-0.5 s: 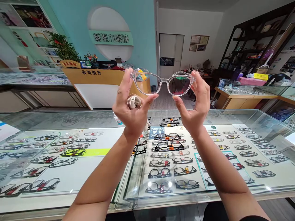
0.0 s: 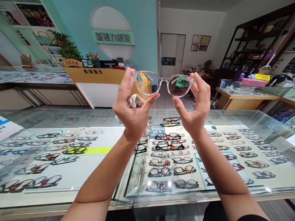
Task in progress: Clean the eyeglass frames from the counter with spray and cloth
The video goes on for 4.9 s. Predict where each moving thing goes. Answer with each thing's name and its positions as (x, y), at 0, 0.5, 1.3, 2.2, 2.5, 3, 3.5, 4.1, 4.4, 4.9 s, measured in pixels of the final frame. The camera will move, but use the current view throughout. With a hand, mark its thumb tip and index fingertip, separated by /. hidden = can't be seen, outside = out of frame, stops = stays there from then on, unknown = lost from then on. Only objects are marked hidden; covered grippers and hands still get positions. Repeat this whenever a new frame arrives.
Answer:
clear-framed eyeglasses: (164, 84) (163, 83) (170, 91) (191, 84) (198, 85) (193, 83) (188, 91) (188, 88) (181, 82) (181, 99)
beige cleaning cloth: (134, 102) (132, 102) (143, 108) (153, 102) (161, 102) (158, 100) (154, 98) (150, 97) (165, 118) (165, 102)
right hand: (176, 98)/(194, 68) (191, 96)/(197, 71) (198, 91)/(196, 82) (225, 84)/(210, 73) (238, 79)/(218, 69) (223, 80)/(217, 75) (208, 88)/(204, 87) (191, 95)/(188, 98) (185, 95)/(181, 94) (200, 84)/(213, 104)

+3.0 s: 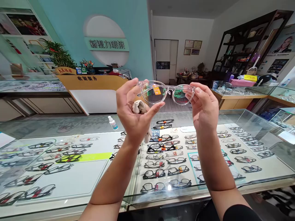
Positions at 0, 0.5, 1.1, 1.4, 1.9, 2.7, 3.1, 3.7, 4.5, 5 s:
clear-framed eyeglasses: (168, 93) (166, 99) (167, 97) (161, 92) (167, 105) hidden hidden (164, 132) stops
black round-framed eyeglasses: (163, 126) (163, 126) (163, 126) (163, 126) (163, 126) (163, 126) (163, 126) (166, 126) (153, 123) (153, 126)
beige cleaning cloth: (140, 109) (138, 107) (137, 105) (151, 123) (153, 107) (143, 129) (143, 132) (148, 126) (146, 140) (145, 142)
left hand: (167, 109)/(138, 79) (165, 112)/(147, 82) (157, 101)/(149, 90) (168, 103)/(165, 103) (164, 109)/(162, 112) (163, 129)/(162, 126) (162, 133)/(161, 130) (164, 127)/(164, 124) (155, 123)/(150, 125) (153, 126)/(151, 129)
right hand: (195, 89)/(191, 85) (184, 96)/(181, 94) (172, 102)/(170, 104) (167, 102)/(164, 101) (180, 92)/(194, 108) (193, 112)/(193, 122) (192, 112)/(193, 123) (191, 113)/(192, 123) (178, 112)/(184, 121) (155, 133)/(157, 134)

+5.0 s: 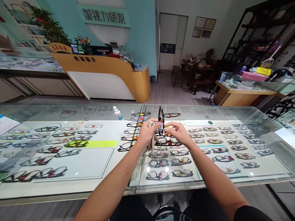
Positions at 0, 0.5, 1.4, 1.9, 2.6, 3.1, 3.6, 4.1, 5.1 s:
black round-framed eyeglasses: (161, 121) (162, 120) (161, 123) (165, 126) (164, 125) (152, 119) (166, 126) (171, 124) (172, 124)
beige cleaning cloth: (153, 138) (153, 134) (150, 142) (154, 146) (157, 147) (152, 147) (157, 152) (152, 150) (145, 148)
left hand: (162, 122)/(158, 124) (162, 124)/(160, 126) (160, 122)/(159, 124) (163, 124)/(161, 127) (162, 123)/(160, 126) (152, 116)/(150, 119) (165, 125)/(163, 126) unknown
right hand: (163, 130)/(164, 129) (163, 131)/(167, 132) (179, 118)/(180, 120) (166, 127)/(171, 121) (171, 128)/(175, 116) (169, 125)/(170, 124) (161, 132)/(160, 126) (166, 127)/(165, 123) (168, 125)/(166, 121)

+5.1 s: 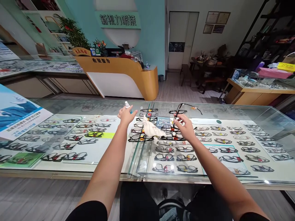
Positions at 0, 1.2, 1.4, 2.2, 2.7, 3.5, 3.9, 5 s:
black round-framed eyeglasses: (178, 117) (170, 121) (168, 122) (173, 118) (174, 117) (175, 117) (174, 117) (180, 101)
beige cleaning cloth: (152, 129) (152, 129) (152, 129) (152, 129) (152, 129) (152, 129) (148, 131) (157, 124)
small white spray bottle: (128, 108) (154, 119) (157, 121) (162, 123) (124, 111) (120, 115) (118, 117) (118, 117)
left hand: (136, 110)/(133, 106) (152, 110)/(157, 121) (157, 114)/(160, 123) (166, 122)/(163, 128) (130, 110)/(129, 109) (128, 113)/(122, 110) (145, 121)/(142, 123) (162, 99)/(161, 105)
right hand: (174, 120)/(172, 116) (169, 126)/(165, 124) (168, 127)/(163, 126) (172, 122)/(166, 120) (173, 121)/(168, 119) (173, 121)/(169, 119) (173, 121)/(168, 119) (180, 104)/(174, 102)

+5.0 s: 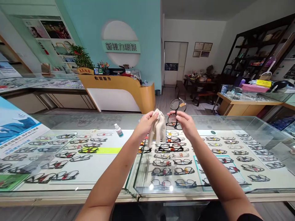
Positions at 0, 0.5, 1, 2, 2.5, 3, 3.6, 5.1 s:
black round-framed eyeglasses: (175, 113) (177, 102) (172, 103) (173, 104) (171, 106) (177, 104) stops
beige cleaning cloth: (158, 128) (169, 116) (169, 115) (171, 115) (169, 115) (171, 120) (171, 122) (169, 117)
left hand: (160, 111)/(159, 117) (170, 105)/(176, 109) (174, 108)/(174, 106) (181, 113)/(176, 112) (175, 110)/(173, 116) (180, 117)/(180, 109) (178, 112)/(180, 113) (168, 103)/(173, 109)
right hand: (175, 116)/(170, 114) (177, 107)/(172, 106) (174, 108)/(168, 105) (176, 107)/(169, 105) (175, 112)/(166, 112) (179, 107)/(176, 109) (179, 106)/(174, 109) (181, 102)/(175, 106)

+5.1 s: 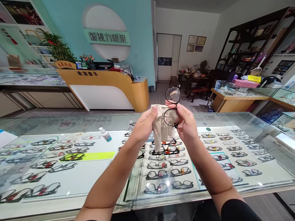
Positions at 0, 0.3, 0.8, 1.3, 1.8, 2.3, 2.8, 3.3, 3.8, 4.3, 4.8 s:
black round-framed eyeglasses: (172, 106) (164, 114) (163, 117) (164, 117) (163, 118) (164, 118) (165, 117) (162, 119) (163, 119) (165, 117) (161, 119)
beige cleaning cloth: (161, 125) (154, 119) (154, 121) (154, 122) (155, 122) (153, 122) (157, 120) (154, 121) (154, 122) (157, 119) (152, 121)
left hand: (160, 105)/(167, 111) (152, 101)/(160, 107) (156, 105)/(161, 113) (160, 110)/(162, 112) (158, 106)/(158, 115) (157, 106)/(157, 111) (167, 114)/(162, 113) (162, 110)/(156, 116) (158, 106)/(155, 114) (168, 114)/(162, 113) (155, 105)/(154, 117)
right hand: (176, 104)/(169, 108) (165, 111)/(159, 117) (163, 115)/(158, 122) (164, 114)/(160, 123) (162, 117)/(158, 125) (161, 118)/(159, 127) (165, 115)/(162, 125) (161, 122)/(157, 130) (161, 122)/(158, 130) (165, 116)/(161, 126) (161, 120)/(157, 130)

